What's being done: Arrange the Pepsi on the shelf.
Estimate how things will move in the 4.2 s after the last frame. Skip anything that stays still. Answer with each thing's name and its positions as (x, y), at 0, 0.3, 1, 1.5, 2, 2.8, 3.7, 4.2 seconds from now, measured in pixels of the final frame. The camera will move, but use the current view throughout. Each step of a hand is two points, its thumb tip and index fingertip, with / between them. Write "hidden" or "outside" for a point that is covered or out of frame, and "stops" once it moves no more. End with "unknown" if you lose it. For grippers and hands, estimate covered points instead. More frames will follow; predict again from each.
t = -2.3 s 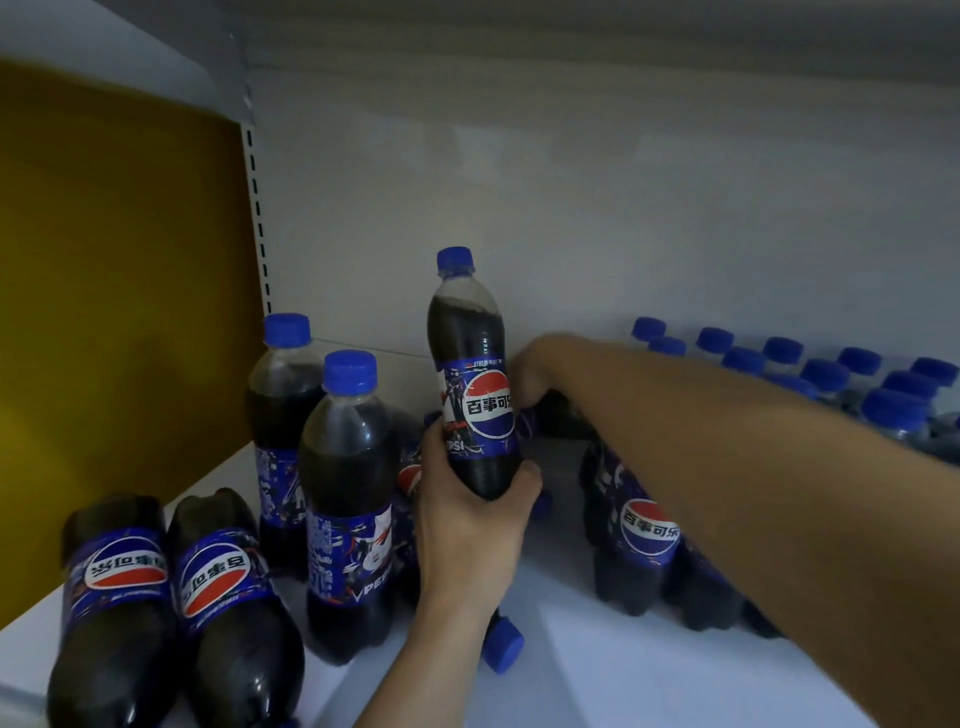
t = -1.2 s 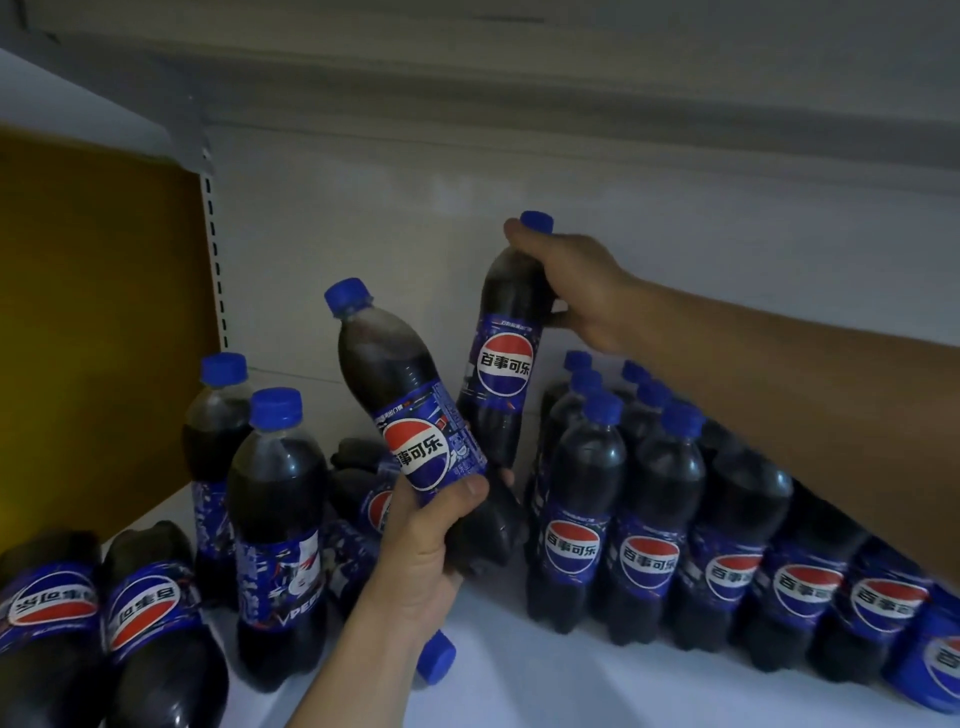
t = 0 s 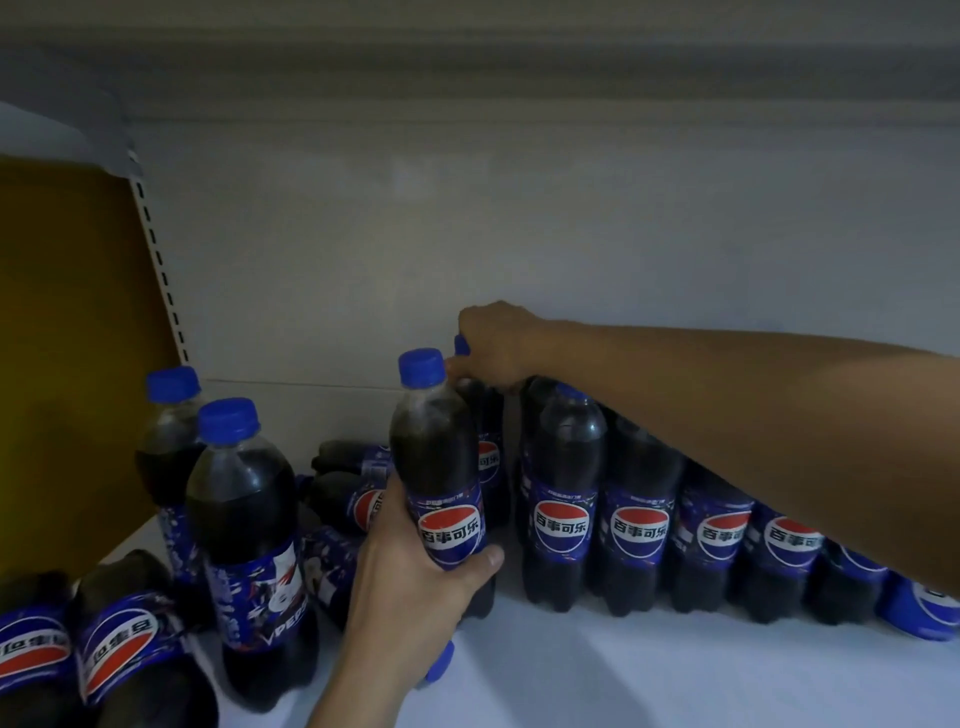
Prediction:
Pepsi bottle with blue cap: (442, 488) (453, 485) (443, 480) (446, 434) (491, 417) (488, 445) (481, 449) (481, 449)
Pepsi bottle with blue cap: (486, 435) (420, 385) (487, 404) (495, 421) hidden hidden hidden hidden
Pepsi bottle with blue cap: (360, 504) (360, 504) (360, 504) (360, 504) (360, 504) (363, 509) (354, 402) (461, 358)
left hand: (503, 556)/(444, 459) (505, 562)/(461, 484) (499, 550)/(453, 478) (506, 500)/(453, 428) (528, 480)/(486, 407) (464, 535)/(444, 499) (418, 467)/(407, 407) (455, 503)/(399, 392)
right hand: (444, 363)/(479, 362) (406, 355)/(437, 349) (453, 342)/(479, 318) (462, 348)/(497, 329) (452, 340)/(459, 326) (467, 383)/(475, 365) (365, 304)/(383, 311) (411, 227)/(420, 230)

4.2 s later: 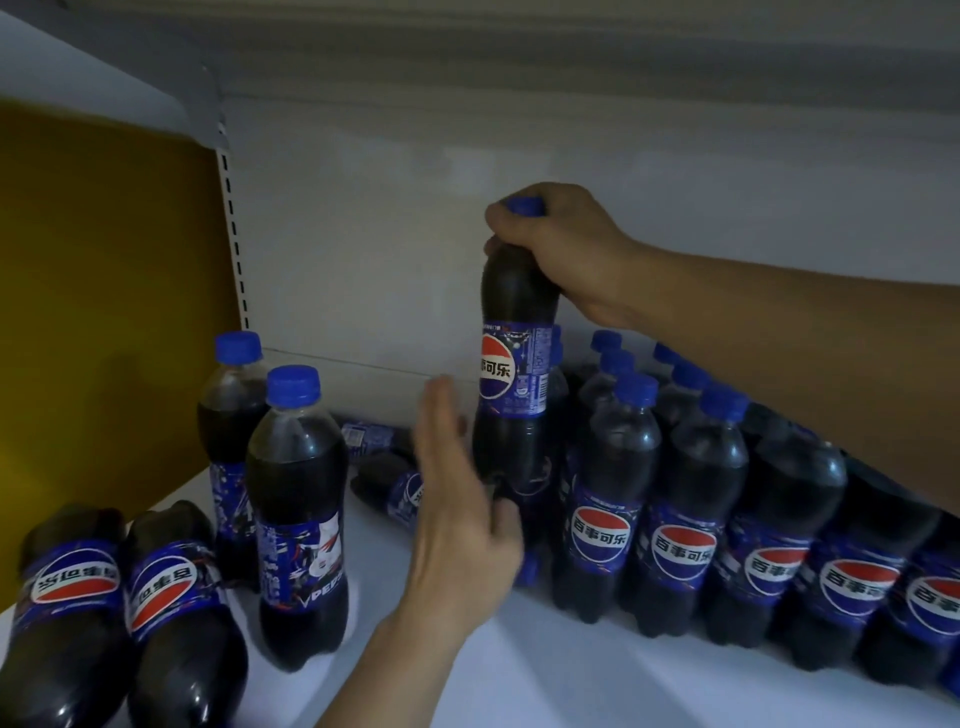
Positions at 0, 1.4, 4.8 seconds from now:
Pepsi bottle with blue cap: (514, 353) (538, 489) (534, 487)
Pepsi bottle with blue cap: (405, 495) (416, 544) (469, 401)
left hand: (495, 498)/(453, 379) (482, 616)/(477, 558) (481, 478)/(455, 444)
right hand: (483, 215)/(490, 220) (534, 413)/(513, 397) unknown

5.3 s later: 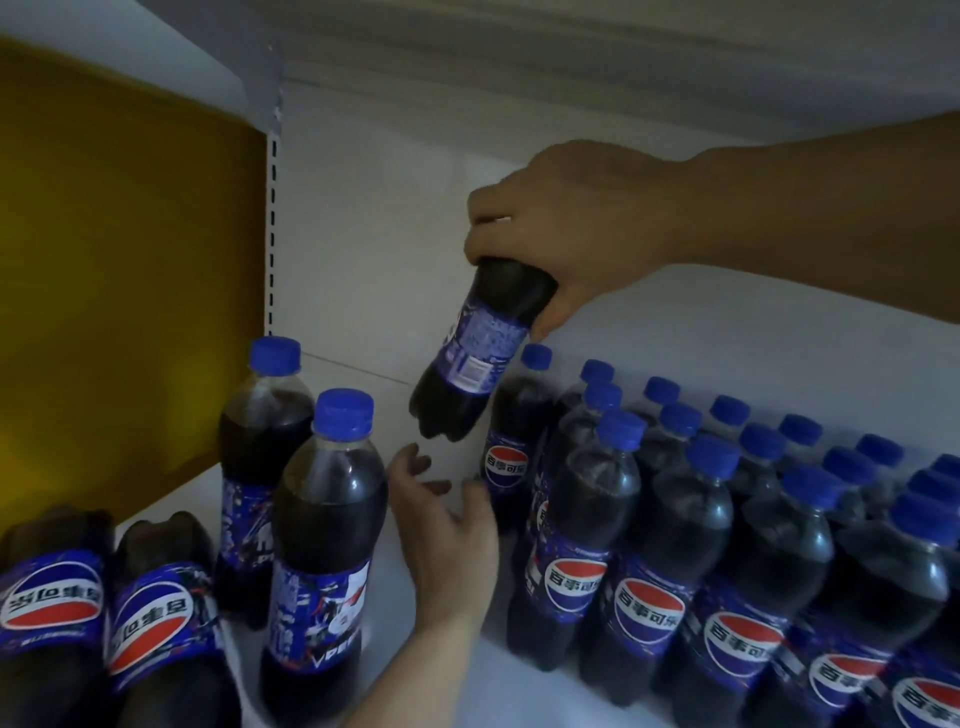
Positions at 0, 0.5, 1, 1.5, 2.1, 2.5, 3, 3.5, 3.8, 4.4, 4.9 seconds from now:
Pepsi bottle with blue cap: hidden (507, 398) (504, 477) (506, 474) (588, 418) stops
Pepsi bottle with blue cap: (326, 558) (326, 558) (326, 558) (326, 558) (326, 558) (442, 503) (502, 454) (513, 490) (502, 509) stops
Pepsi bottle with blue cap: (255, 477) (255, 477) (255, 477) (255, 477) (255, 477) (255, 477) (255, 477) (255, 477) (255, 477) (255, 477) (329, 451)
left hand: (470, 481)/(416, 440) (505, 499)/(449, 454) (513, 577)/(478, 517) (512, 567)/(480, 510) (511, 575)/(460, 557) (543, 625)/(525, 650) (529, 600)/(464, 505) (519, 608)/(493, 507) (496, 607)/(486, 526) (492, 611)/(453, 511) (383, 530)/(255, 457)

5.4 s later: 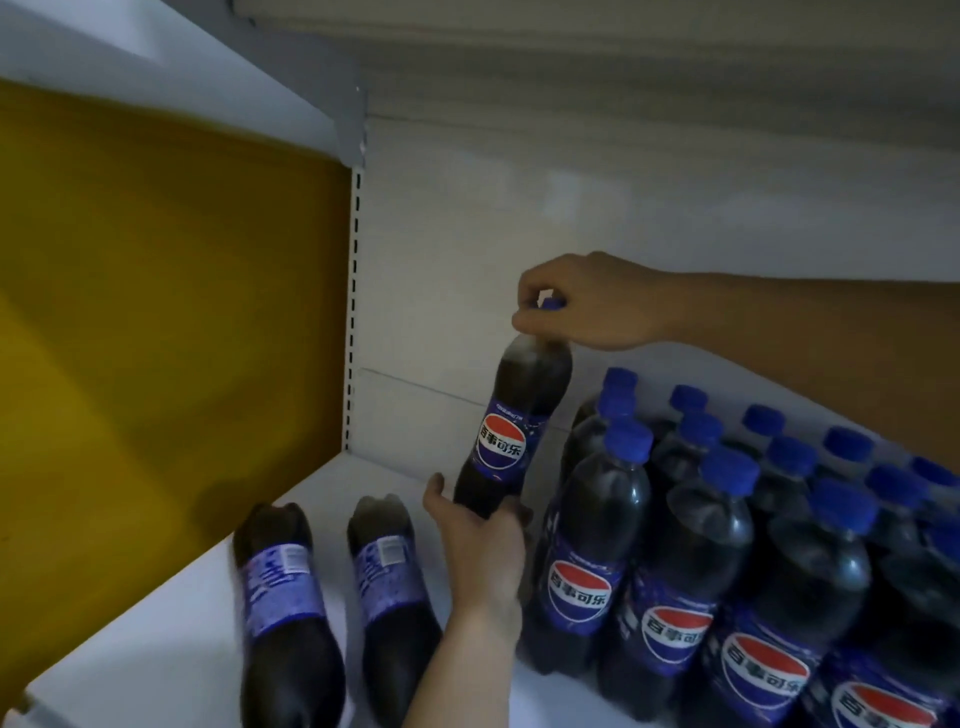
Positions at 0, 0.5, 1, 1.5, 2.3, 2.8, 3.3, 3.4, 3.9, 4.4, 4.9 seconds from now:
Pepsi bottle with blue cap: (514, 416) (517, 436) (521, 459) (648, 482) stops
Pepsi bottle with blue cap: (394, 608) (394, 608) (394, 608) (436, 619) (533, 608) (531, 535) (521, 490) (531, 485) (560, 427) stops
Pepsi bottle with blue cap: (286, 618) (286, 618) (286, 618) (286, 618) (286, 618) (286, 618) (286, 618) (286, 618) (286, 618) (373, 620) (371, 625)
left hand: (514, 503)/(449, 464) (522, 515)/(528, 485) (512, 501)/(508, 481) (458, 570)/(420, 532) (476, 633)/(473, 534) (496, 577)/(480, 504) (492, 572)/(491, 511) (494, 554)/(510, 526) (470, 544)/(471, 478) (333, 726)/(368, 572) (356, 522)/(179, 457)
right hand: (510, 319)/(522, 326) (507, 372)/(530, 368) (515, 353)/(517, 347) (490, 582)/(471, 567) (465, 608)/(511, 528) (499, 647)/(502, 637) (485, 653)/(488, 652) (483, 656)/(488, 658) (501, 645)/(501, 634) (466, 684)/(463, 556) outside/(451, 622)

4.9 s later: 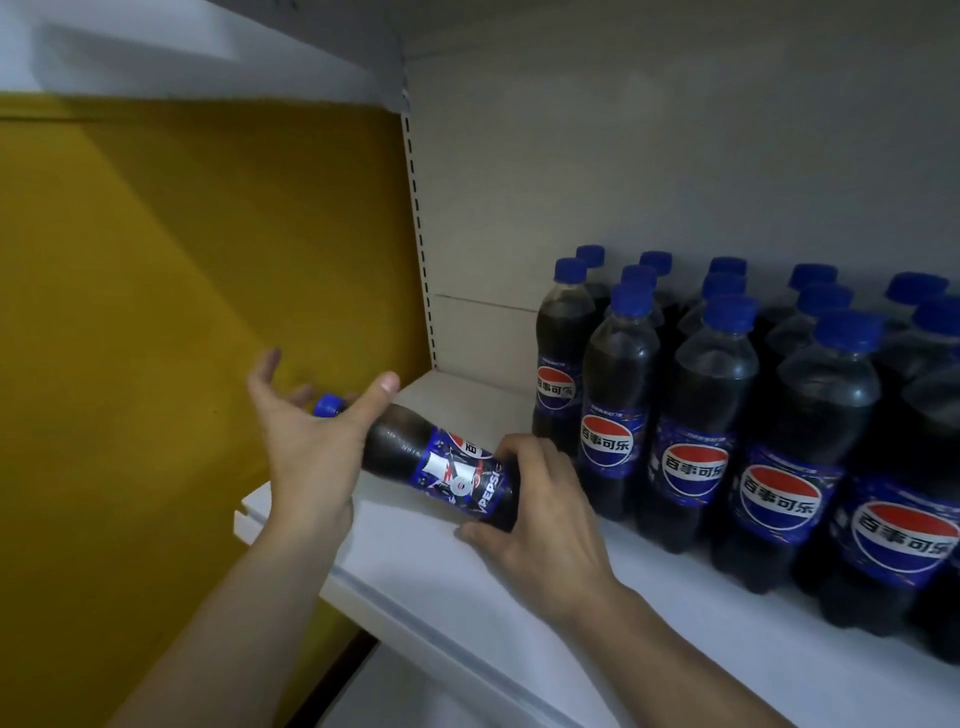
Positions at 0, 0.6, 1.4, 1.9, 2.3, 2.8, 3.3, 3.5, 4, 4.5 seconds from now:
Pepsi bottle with blue cap: (435, 462) (500, 407) (536, 393) (546, 386) stops
left hand: (403, 371)/(289, 337) (527, 362)/(477, 309) (549, 496)/(529, 413) (566, 481)/(542, 403) (575, 475)/(561, 411) (512, 356)/(560, 379) (528, 366)/(557, 390) (532, 373)/(556, 402) (478, 374)/(515, 380) (769, 587)/(796, 586)
right hand: (462, 531)/(492, 459) (492, 494)/(526, 421) (522, 513)/(548, 520) (521, 517)/(547, 528) (521, 515)/(550, 530) (520, 514)/(551, 533) (522, 510)/(547, 524) (521, 508)/(547, 516) (537, 580)/(563, 592) (796, 629)/(766, 567)

